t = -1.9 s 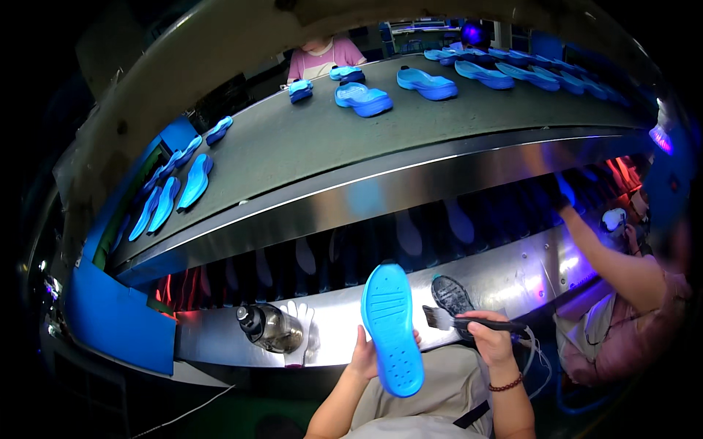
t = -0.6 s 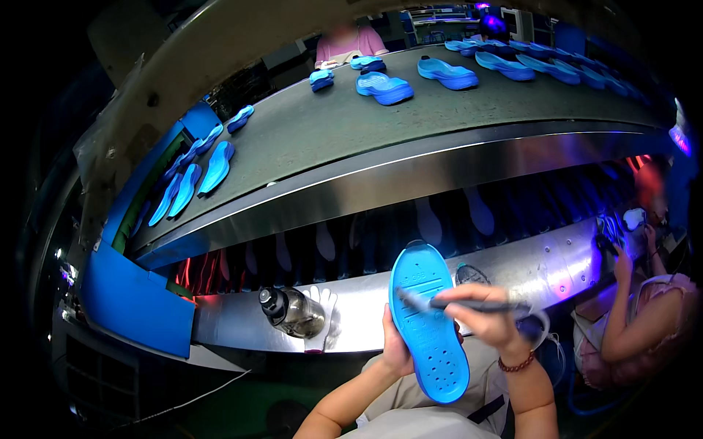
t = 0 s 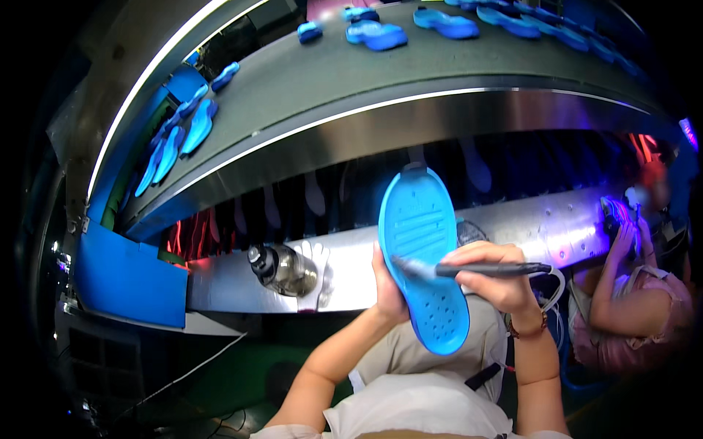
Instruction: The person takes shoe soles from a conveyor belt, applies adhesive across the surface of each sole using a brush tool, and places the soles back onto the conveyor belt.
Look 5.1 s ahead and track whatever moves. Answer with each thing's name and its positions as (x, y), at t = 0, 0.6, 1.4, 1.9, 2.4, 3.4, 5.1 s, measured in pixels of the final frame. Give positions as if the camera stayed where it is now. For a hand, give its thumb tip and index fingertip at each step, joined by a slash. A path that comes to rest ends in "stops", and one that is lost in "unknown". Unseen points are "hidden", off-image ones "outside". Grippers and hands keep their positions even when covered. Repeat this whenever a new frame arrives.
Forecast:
black-handled glue brush: (472, 269) (471, 310) (474, 286) (482, 323) (496, 309) (496, 280) (483, 302)
blue shoe sole: (423, 259) (370, 227) (391, 210) (467, 267) (440, 288) (421, 266) (423, 197)
left hand: (368, 243)/(430, 235) (315, 238)/(389, 206) (341, 235)/(407, 209) (418, 260)/(449, 264) (395, 269)/(417, 277) (366, 236)/(424, 221) (381, 234)/(421, 214)
right hand: (459, 283)/(451, 269) (463, 316)/(457, 303) (472, 291)/(464, 278) (472, 333)/(460, 324) (490, 320)/(478, 310) (472, 301)/(466, 290) (473, 300)/(471, 281)

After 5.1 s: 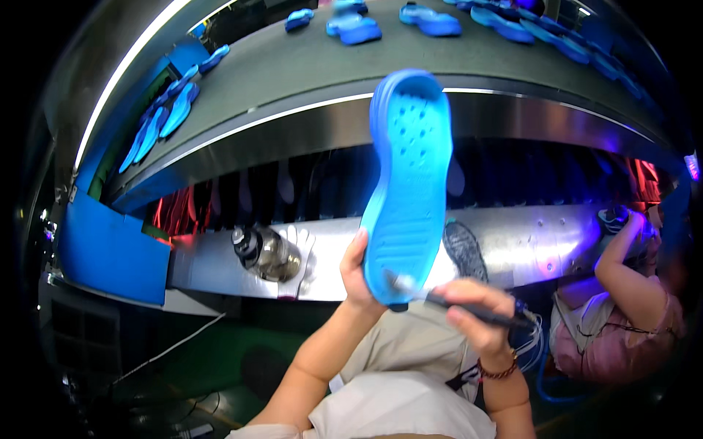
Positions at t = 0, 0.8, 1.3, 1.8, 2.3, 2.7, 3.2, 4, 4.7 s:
black-handled glue brush: (459, 305) (464, 302) (491, 286) (505, 225) (487, 278) (496, 276) (503, 282) (477, 240) (479, 253)
blue shoe sole: (408, 189) (458, 240) (434, 268) (430, 254) (216, 79) (216, 87) stops
blue shoe sole: (354, 29) (354, 29) (354, 29) (354, 29) (354, 29) (354, 29) (404, 17) (427, 266) (429, 276)
left hand: (361, 222)/(406, 205) (410, 222)/(439, 232) (413, 247)/(424, 259) (393, 244)/(423, 245) (180, 123)/(208, 86) (341, 11)/outside (331, 43)/(315, 28) (377, 245)/(445, 249) (383, 249)/(449, 254)
right hand: (449, 301)/(449, 282) (456, 304)/(450, 290) (477, 297)/(469, 284) (497, 221)/(492, 211) (493, 277)/(483, 268) (498, 270)/(490, 261) (504, 274)/(496, 264) (471, 243)/(465, 229) (462, 254)/(461, 240)

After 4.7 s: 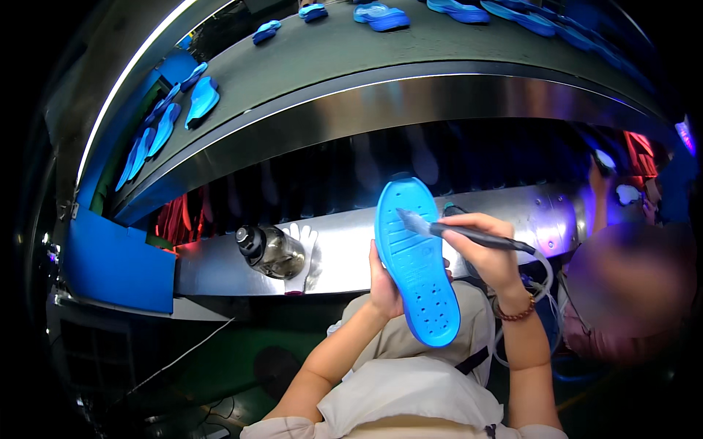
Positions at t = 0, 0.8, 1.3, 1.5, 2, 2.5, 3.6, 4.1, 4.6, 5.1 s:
black-handled glue brush: (464, 234) (484, 284) (473, 292) (462, 265) (488, 296) (505, 292) (471, 277) (470, 268) (458, 299) (470, 257)
blue shoe sole: (416, 261) (370, 223) (362, 207) (395, 180) (460, 249) (429, 257) (406, 228) (384, 235) (370, 234) (354, 213)
left hand: (371, 239)/(436, 239) (313, 228)/(387, 201) (300, 210)/(378, 181) (342, 224)/(403, 204) (412, 238)/(440, 244) (383, 230)/(407, 244) (357, 202)/(420, 182) (336, 214)/(386, 194) (329, 215)/(374, 193) (315, 201)/(358, 176)
right hand: (446, 236)/(444, 223) (450, 300)/(445, 285) (462, 306)/(455, 291) (462, 268)/(454, 256) (471, 311)/(460, 297) (489, 306)/(479, 295) (449, 276)/(448, 261) (453, 277)/(449, 261) (442, 310)/(432, 296) (457, 259)/(446, 248)

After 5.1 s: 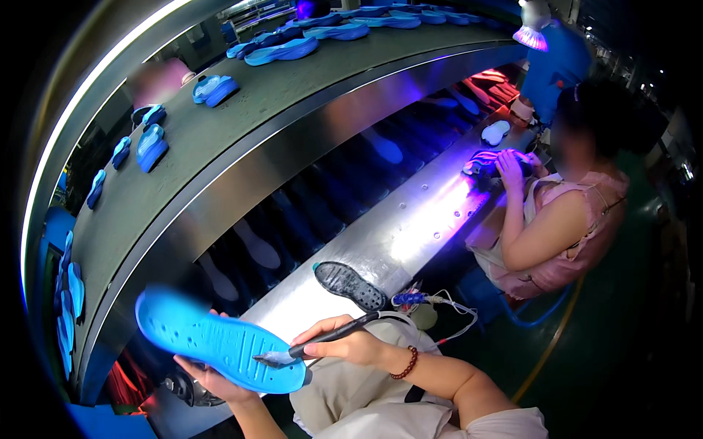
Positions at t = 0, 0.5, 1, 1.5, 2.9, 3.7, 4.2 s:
black-handled glue brush: (321, 339) (322, 374) (317, 367) (351, 376) (323, 273) (281, 215) (283, 213)
blue shoe sole: (220, 341) (242, 277) (247, 268) (311, 326) (77, 246) (83, 252) (83, 252)
blue shoe sole: (215, 89) (215, 89) (215, 89) (215, 89) (215, 89) (215, 89) (190, 121)
left hand: (177, 358)/(197, 316) (212, 343)/(230, 304) (203, 328)/(225, 300) (251, 338)/(283, 317) (87, 318)/(89, 278) (176, 132)/(176, 108) (193, 138)/(178, 145)
right hand: (307, 350)/(295, 344) (312, 381)/(298, 370) (311, 379)/(299, 370) (344, 387)/(328, 388) (309, 273)/(297, 236) (274, 211)/(258, 175) (278, 208)/(262, 170)

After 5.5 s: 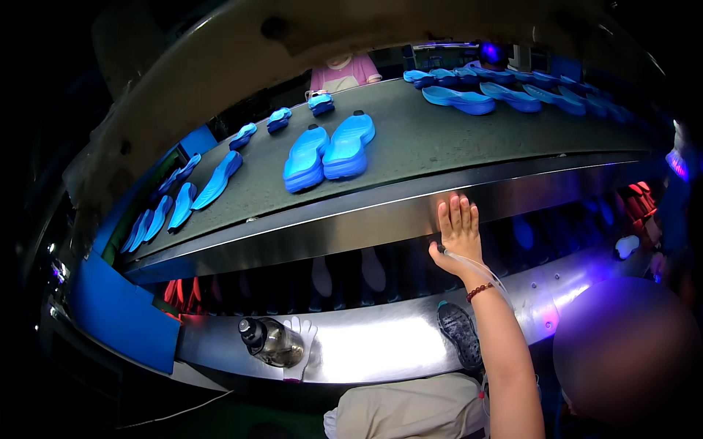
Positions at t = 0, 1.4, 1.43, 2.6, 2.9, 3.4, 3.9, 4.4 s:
black-handled glue brush: (439, 248) hidden hidden (453, 269) (479, 328) (448, 322) (435, 391) (451, 355)
blue shoe sole: (305, 158) (305, 158) (305, 158) (307, 173) (294, 243) (413, 354) (387, 345) (407, 359)
left hand: (356, 429)/(368, 428) (356, 435)/(371, 432) (356, 435)/(371, 432) (284, 177)/(285, 180) (283, 308)/(291, 293) (366, 341)/(425, 334) (342, 337)/(392, 325) (362, 344)/(410, 332)

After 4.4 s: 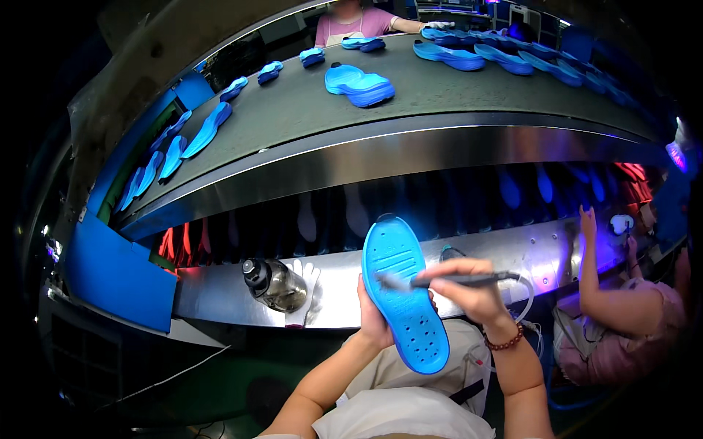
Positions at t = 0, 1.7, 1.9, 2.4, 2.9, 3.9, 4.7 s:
black-handled glue brush: (450, 281) (461, 328) (458, 316) (479, 320) (484, 334) (449, 306) (447, 341)
blue shoe sole: (403, 294) (422, 229) (438, 235) (454, 280) (417, 291) (397, 281) (401, 238)
left hand: (359, 276)/(407, 265) (370, 270)/(403, 251) (385, 265)/(416, 249) (413, 257)/(432, 273) (373, 265)/(394, 279) (343, 255)/(406, 241) (353, 267)/(398, 246)
right hand: (430, 289)/(423, 278) (448, 335)/(441, 319) (443, 335)/(437, 319) (466, 340)/(455, 328) (479, 336)/(472, 325) (436, 324)/(431, 309) (446, 339)/(440, 324)

